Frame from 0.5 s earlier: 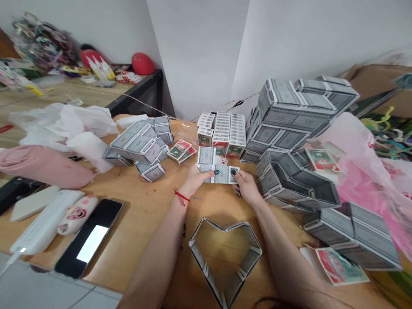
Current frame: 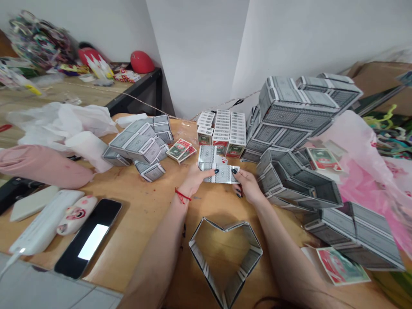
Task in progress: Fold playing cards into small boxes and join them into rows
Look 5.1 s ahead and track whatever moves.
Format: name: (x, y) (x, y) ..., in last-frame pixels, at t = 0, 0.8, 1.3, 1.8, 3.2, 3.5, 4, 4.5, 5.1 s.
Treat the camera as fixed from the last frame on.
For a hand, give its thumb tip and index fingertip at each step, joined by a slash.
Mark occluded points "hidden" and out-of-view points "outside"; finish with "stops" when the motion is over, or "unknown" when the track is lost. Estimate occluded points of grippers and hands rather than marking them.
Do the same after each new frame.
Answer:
left hand: (218, 173)/(216, 161) (220, 169)/(206, 153) (221, 168)/(211, 155) (219, 170)/(206, 153) (216, 168)/(216, 164) (215, 166)/(215, 162) (215, 167)/(215, 162) (218, 172)/(218, 172) (219, 172)/(218, 164)
right hand: (234, 172)/(235, 180) (236, 169)/(234, 174) (236, 169)/(235, 177) (235, 170)/(236, 178) (238, 169)/(238, 178) (239, 168)/(238, 174) (237, 169)/(237, 177) (246, 162)/(234, 165) (232, 169)/(230, 166)

